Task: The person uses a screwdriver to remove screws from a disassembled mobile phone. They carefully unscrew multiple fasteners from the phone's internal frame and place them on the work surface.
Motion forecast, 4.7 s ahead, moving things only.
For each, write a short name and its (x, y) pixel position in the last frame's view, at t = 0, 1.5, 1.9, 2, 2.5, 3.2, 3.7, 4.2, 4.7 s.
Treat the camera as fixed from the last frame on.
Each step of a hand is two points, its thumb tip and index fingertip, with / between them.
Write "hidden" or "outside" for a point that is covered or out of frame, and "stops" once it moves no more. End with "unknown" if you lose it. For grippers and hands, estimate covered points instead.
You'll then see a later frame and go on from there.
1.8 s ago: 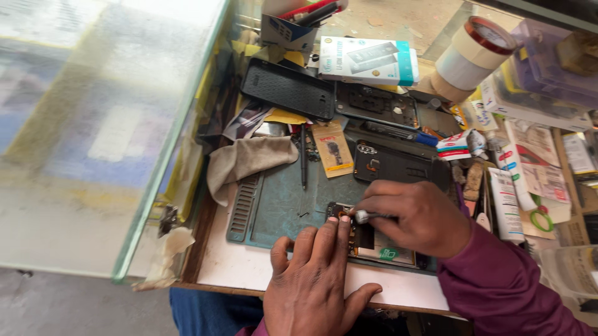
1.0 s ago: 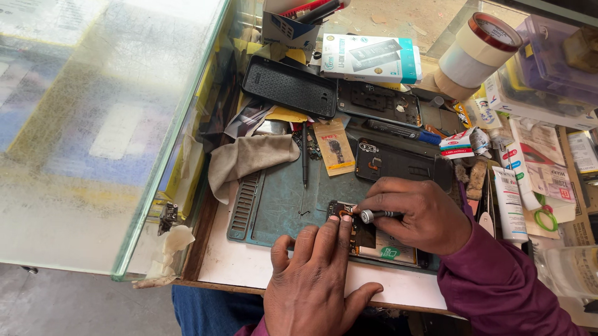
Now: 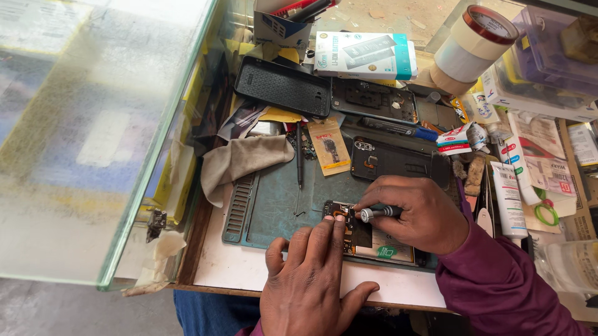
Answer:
silver precision screwdriver: (378, 213) (377, 212) (376, 213) (370, 217) (367, 226) (369, 228) (383, 215) (374, 207) (374, 207)
right hand: (375, 221)/(361, 207) (374, 219)/(352, 206) (375, 219)/(351, 206) (376, 221)/(352, 208) (376, 224)/(348, 208) (377, 228)/(352, 211) (370, 221)/(353, 205) (364, 214)/(350, 198) (357, 213)/(354, 202)

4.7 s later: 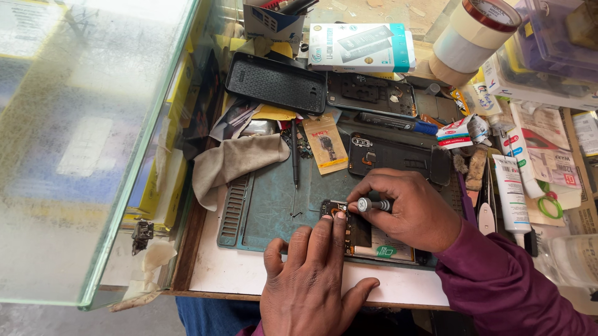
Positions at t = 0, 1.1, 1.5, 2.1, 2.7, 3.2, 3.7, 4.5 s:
silver precision screwdriver: (374, 204) (359, 208) (369, 201) (360, 196) (371, 196) (367, 195) (366, 194) (347, 192)

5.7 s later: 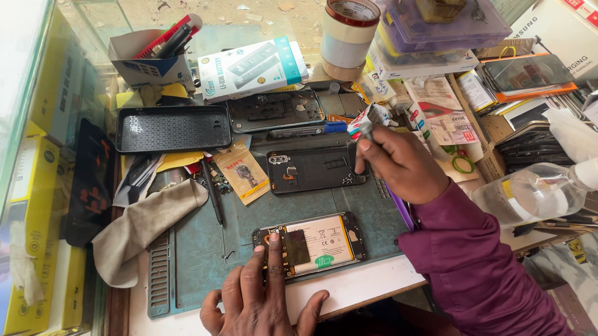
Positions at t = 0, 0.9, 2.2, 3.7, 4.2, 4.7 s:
silver precision screwdriver: (367, 133) (373, 132) (358, 149) (364, 141) (359, 156) (385, 136)
left hand: (320, 296)/(270, 239) (316, 297)/(269, 240) (318, 296)/(269, 239) (322, 300)/(273, 248) stops
right hand: (363, 142)/(365, 153) (367, 140)/(368, 150) (352, 154)/(360, 164) (348, 153)/(353, 141) (352, 168)/(348, 148) (380, 145)/(375, 133)

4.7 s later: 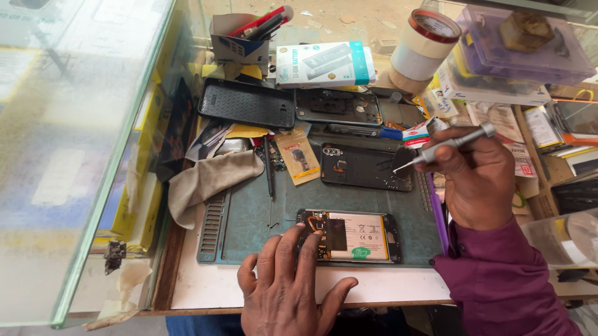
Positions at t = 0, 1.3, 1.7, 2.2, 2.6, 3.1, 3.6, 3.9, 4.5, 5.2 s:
silver precision screwdriver: (443, 148) (378, 229) (375, 231) (371, 233) (382, 230) (374, 235) (374, 216) (357, 217) (346, 218) (342, 216)
left hand: (349, 282)/(311, 235) (330, 260)/(328, 247) (331, 261)/(328, 249) (334, 262)/(332, 251) (328, 261)/(326, 249) (328, 263)/(326, 253) (337, 274)/(318, 234) (340, 269)/(320, 239) (348, 282)/(321, 247) (343, 278)/(320, 245)
right hand: (436, 155)/(433, 144) (377, 251)/(374, 224) (373, 253)/(367, 226) (369, 254)/(360, 229) (382, 249)/(378, 224) (376, 253)/(373, 230) (377, 231)/(384, 179) (357, 231)/(367, 184) (346, 232)/(347, 189) (342, 238)/(339, 192)

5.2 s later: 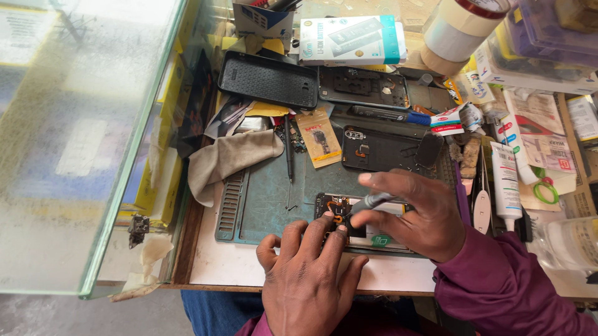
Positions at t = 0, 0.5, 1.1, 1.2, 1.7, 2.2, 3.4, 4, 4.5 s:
silver precision screwdriver: (366, 203) (367, 200) (363, 197) (363, 205) (363, 201) (362, 201) (433, 140) (378, 210) (376, 210)
left hand: (363, 264)/(340, 230) (359, 263)/(339, 227) (360, 263)/(339, 229) (361, 263)/(339, 230) (361, 264)/(340, 231) (358, 262)/(338, 229) (352, 266)/(336, 230) (350, 255)/(338, 236) (343, 249)/(340, 238)
right hand: (365, 224)/(366, 177) (359, 220)/(363, 171) (365, 215)/(366, 168) (360, 222)/(362, 175) (360, 218)/(363, 168) (358, 218)/(366, 171) (419, 153)/(443, 104) (376, 229)/(390, 183) (373, 231)/(385, 188)

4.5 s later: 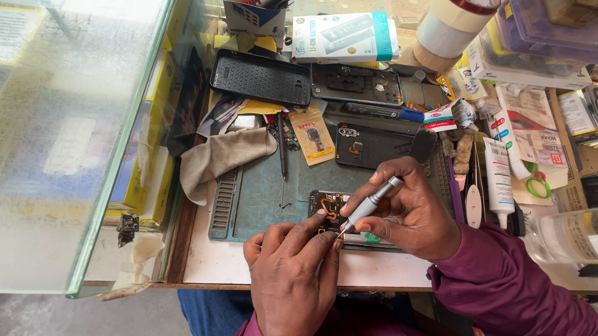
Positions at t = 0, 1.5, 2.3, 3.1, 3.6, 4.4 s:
silver precision screwdriver: (368, 205) (358, 225) (354, 230) (352, 231) (356, 227) (432, 133)
left hand: (336, 244)/(333, 234) (333, 251)/(329, 236) (334, 252)/(328, 237) (333, 252)/(327, 237) (331, 255)/(327, 243) (328, 253)/(324, 244)
right hand: (365, 225)/(377, 183) (360, 248)/(353, 204) (359, 252)/(357, 209) (352, 250)/(349, 209) (349, 250)/(352, 207) (419, 145)/(439, 98)

